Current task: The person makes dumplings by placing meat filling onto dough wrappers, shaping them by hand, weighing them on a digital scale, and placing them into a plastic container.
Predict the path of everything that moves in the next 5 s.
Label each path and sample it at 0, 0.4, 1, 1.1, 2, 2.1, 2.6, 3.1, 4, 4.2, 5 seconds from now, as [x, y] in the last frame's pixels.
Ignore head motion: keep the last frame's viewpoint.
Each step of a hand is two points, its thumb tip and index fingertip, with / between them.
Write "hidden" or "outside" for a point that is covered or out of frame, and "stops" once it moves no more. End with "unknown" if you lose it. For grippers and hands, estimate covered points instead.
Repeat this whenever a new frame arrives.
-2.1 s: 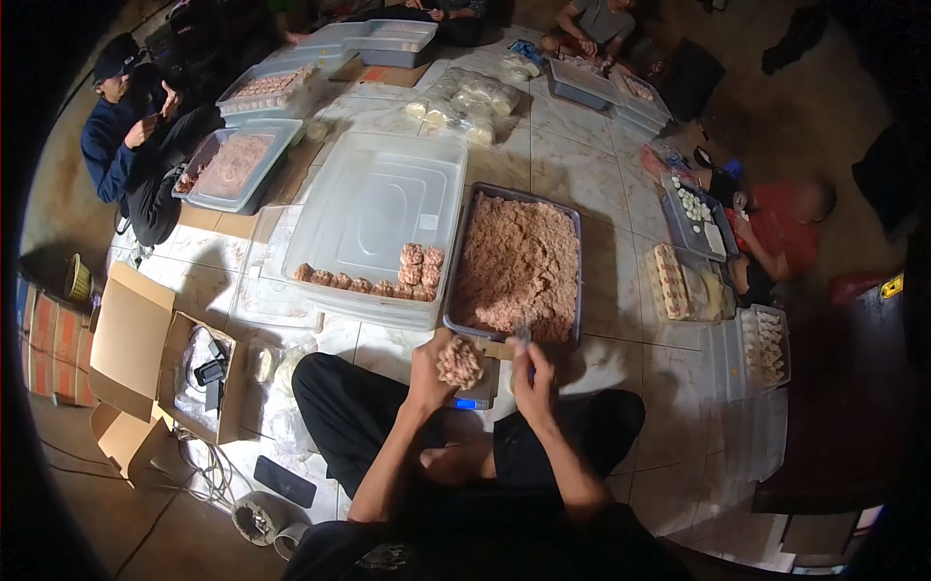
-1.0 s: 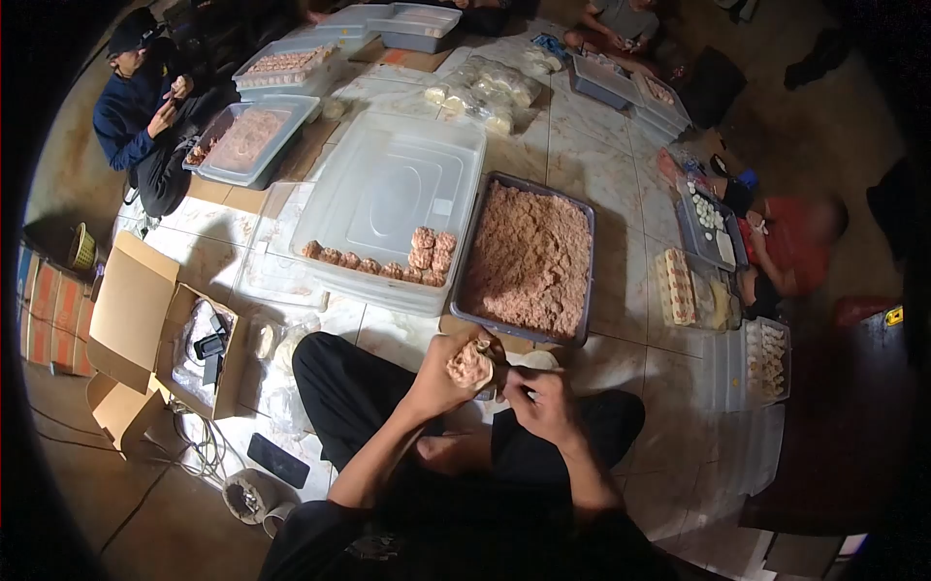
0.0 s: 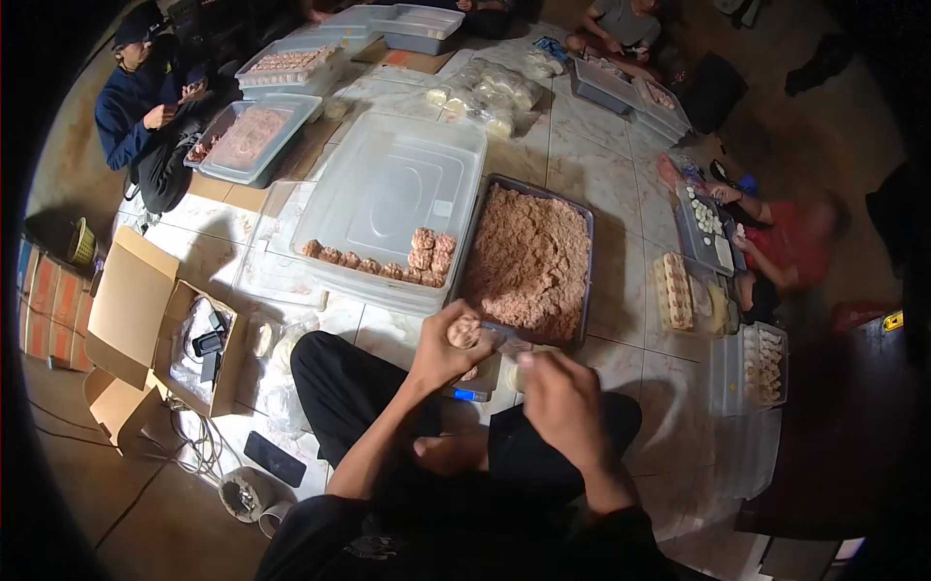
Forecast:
blue-handled metal fork: [518, 349] [555, 336] [513, 357] [525, 353] [526, 317] stops
open-topped meat dumpling: [468, 373] hidden hidden hidden hidden hidden [438, 219] [443, 222] [451, 226] stops
open-topped meat dumpling: [464, 333] [476, 344] [483, 348] [472, 346] [452, 373] [456, 357] [483, 375] [477, 373] [451, 307] [431, 209] [431, 222]
left hand: [488, 346]/[479, 328] [501, 347]/[488, 333] [505, 348]/[490, 346] [491, 345]/[475, 349] [482, 361]/[460, 378] [488, 358]/[465, 371] [488, 385]/[485, 365] [455, 352]/[448, 343] [416, 332]/[416, 335] [416, 331]/[417, 336] [421, 332]/[423, 340]
right hand: [525, 357]/[533, 366] [556, 329]/[556, 352] [517, 357]/[528, 371] [527, 349]/[531, 367] [460, 383]/[461, 367] [460, 379]/[457, 365] [427, 225]/[431, 215] [413, 226]/[437, 216] [450, 329]/[446, 321] [423, 220]/[422, 200] [518, 349]/[533, 347]

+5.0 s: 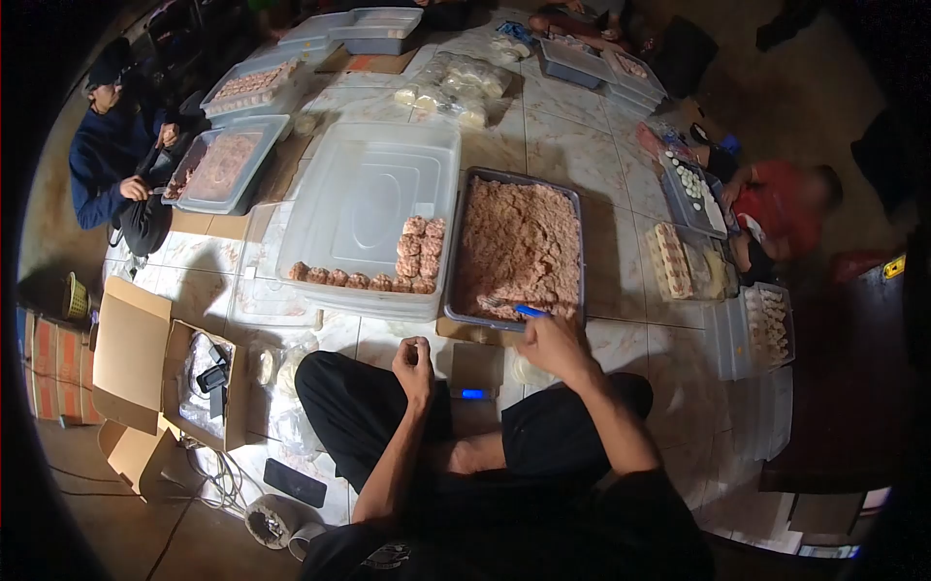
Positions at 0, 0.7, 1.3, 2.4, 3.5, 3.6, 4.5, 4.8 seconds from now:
blue-handled metal fork: [519, 308] [519, 308] [522, 273] [500, 298] [493, 358] [491, 362] [509, 338] [504, 365]
open-topped meat dumpling: hidden [504, 378] [444, 333] [445, 341] [460, 336] [453, 336] [471, 352] [479, 344]
left hand: [420, 338]/[423, 345] [497, 350]/[512, 364] [449, 309]/[453, 323] [433, 324]/[447, 332] [416, 324]/[465, 317] [408, 326]/[457, 317] [489, 352]/[480, 330] [493, 352]/[485, 334]
right hand: [519, 343]/[534, 339] [523, 358]/[527, 351] [502, 288]/[504, 288] [485, 305]/[492, 301] [489, 359]/[492, 354] [497, 367]/[501, 363] [495, 332]/[502, 336] [507, 358]/[505, 354]

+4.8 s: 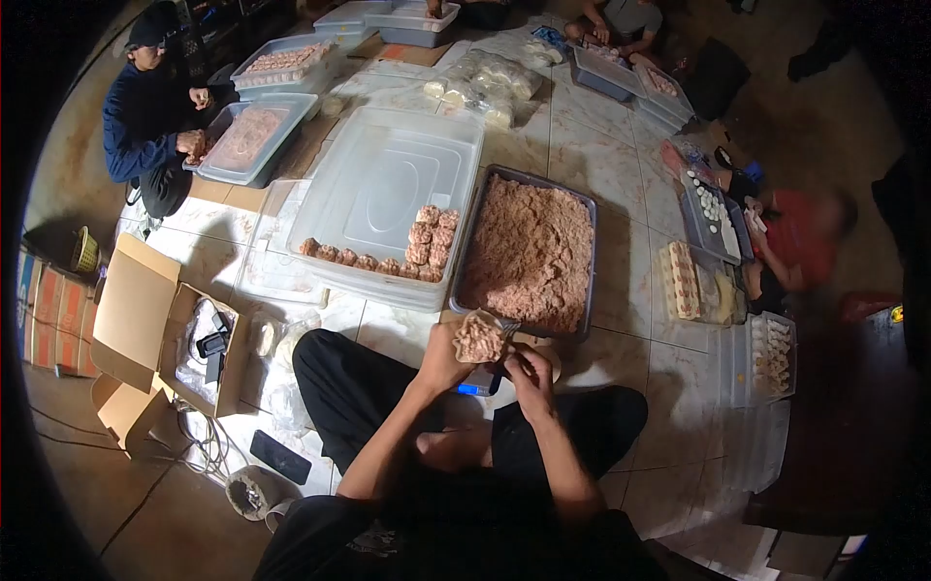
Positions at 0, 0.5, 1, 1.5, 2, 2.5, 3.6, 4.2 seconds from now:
blue-handled metal fork: [502, 363] [527, 355] [547, 351] [519, 382] [536, 368] [545, 354] [507, 378] [544, 362]
open-topped meat dumpling: [479, 338] [466, 320] [473, 333] [480, 340] [461, 337] [480, 353] [481, 365] [472, 362]
left hand: [492, 347]/[486, 329] [512, 336]/[487, 316] [509, 345]/[487, 328] [518, 357]/[492, 339] [495, 359]/[484, 336] [505, 361]/[493, 346] [500, 373]/[492, 360] [481, 371]/[479, 347]
right hand: [506, 357]/[505, 352] [522, 360]/[519, 353] [541, 353]/[540, 342] [520, 377]/[520, 369] [539, 363]/[543, 362] [547, 352]/[546, 357] [514, 377]/[520, 382] [533, 374]/[544, 371]

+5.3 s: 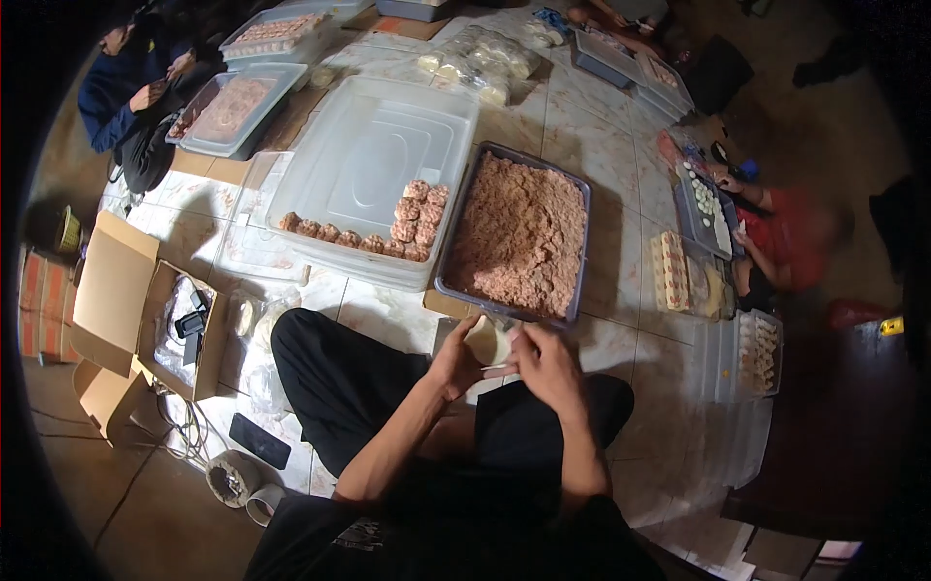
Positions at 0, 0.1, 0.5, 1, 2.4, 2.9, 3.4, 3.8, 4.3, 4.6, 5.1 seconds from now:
blue-handled metal fork: [518, 337] [539, 307] [536, 258] [522, 265] [468, 341] [477, 343] [482, 355] [525, 328] [512, 356] [519, 353] [525, 348]
open-topped meat dumpling: [486, 343] [461, 331] [443, 303] [447, 302] [435, 335] [449, 329] [442, 323] [480, 351] [455, 327] [473, 341] [479, 317]
left hand: [477, 313]/[507, 321] [455, 319]/[472, 325] [448, 290]/[450, 300] [448, 291]/[451, 299] [398, 293]/[451, 314] [410, 291]/[460, 309] [406, 290]/[453, 296] [463, 319]/[485, 315] [478, 341]/[468, 313] [491, 349]/[478, 326] [515, 339]/[493, 304]
right hand: [512, 336]/[518, 333] [527, 299]/[528, 299] [514, 272]/[517, 274] [493, 277]/[501, 277] [465, 355]/[473, 354] [474, 347]/[483, 350] [484, 355]/[492, 347] [493, 334]/[498, 333] [507, 351]/[502, 348] [517, 350]/[515, 342] [523, 350]/[522, 345]

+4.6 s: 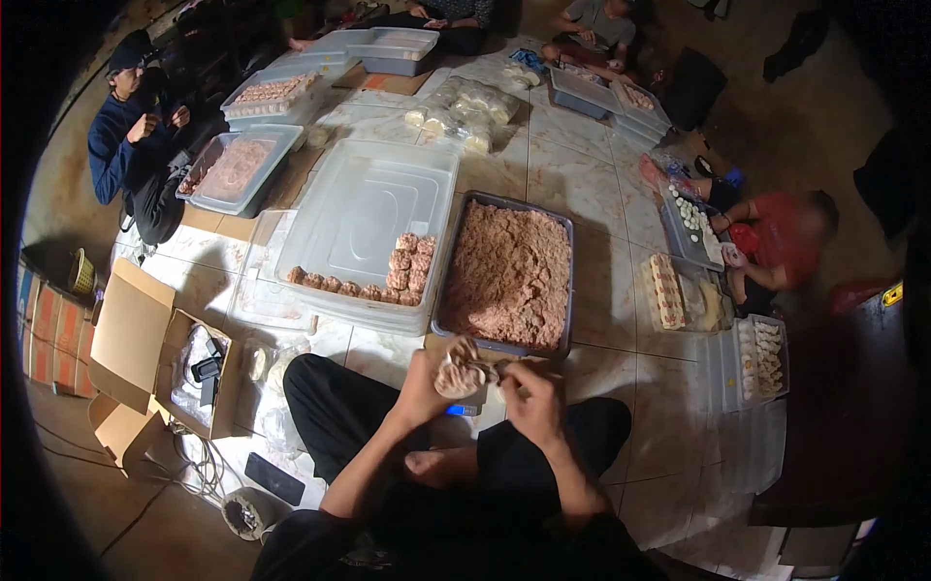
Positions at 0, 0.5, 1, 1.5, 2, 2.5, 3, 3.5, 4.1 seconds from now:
blue-handled metal fork: [506, 381] [510, 375] [507, 395] [519, 375] [497, 386] [486, 389] [498, 380] [499, 325] [474, 326]
open-topped meat dumpling: [461, 372] [464, 349] [458, 364] [451, 352] [467, 372] [471, 375] [465, 374] [419, 372] [404, 375]
left hand: [478, 378]/[465, 358] [497, 367]/[475, 336] [497, 374]/[469, 357] [484, 368]/[458, 350] [470, 378]/[470, 363] [471, 379]/[464, 360] [467, 379]/[464, 359] [449, 372]/[432, 380] [434, 372]/[415, 371]
right hand: [504, 378]/[502, 371] [508, 377]/[507, 373] [500, 388]/[496, 382] [515, 377]/[526, 386] [500, 383]/[512, 394] [497, 383]/[507, 399] [498, 373]/[509, 391] [497, 323]/[498, 315] [467, 342]/[459, 332]

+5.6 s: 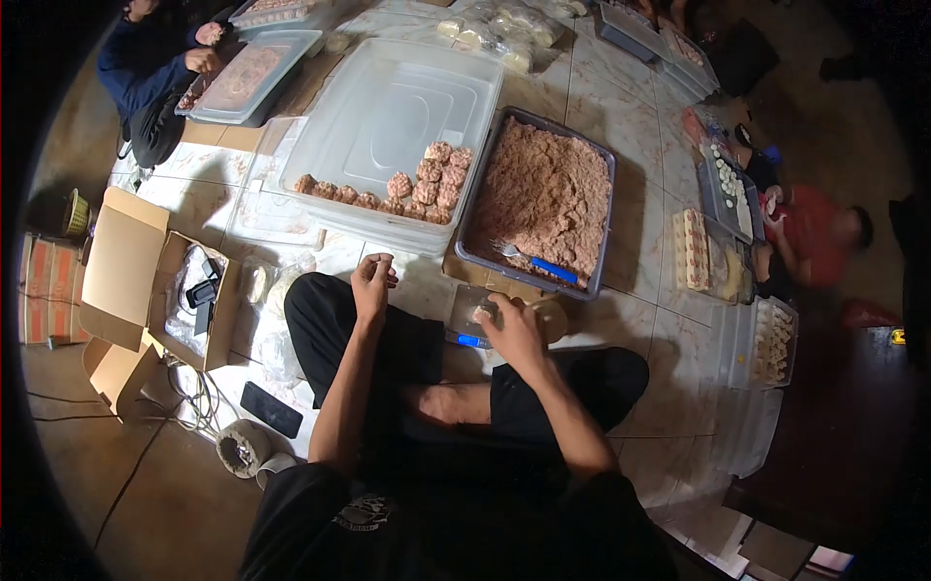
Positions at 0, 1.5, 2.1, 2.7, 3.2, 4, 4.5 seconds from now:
blue-handled metal fork: [538, 264] [538, 264] [538, 264] [538, 264] [538, 264] [523, 253] [562, 204]
open-topped meat dumpling: [484, 311] [355, 166] [364, 173] [375, 180] stops
round dough wrapper: hidden hidden hidden [541, 316] [547, 321] [463, 309] [459, 272]
left hand: [387, 257]/[391, 257] [397, 267]/[397, 272] [397, 268]/[398, 272] [406, 267]/[407, 273] [407, 271]/[412, 277] [456, 291]/[469, 293] [465, 250]/[468, 270]
right hand: [482, 313]/[493, 298] [343, 164]/[384, 168] [364, 173]/[358, 168] [536, 331]/[547, 330] [565, 325]/[566, 321] [525, 253]/[523, 251] [540, 205]/[541, 204]

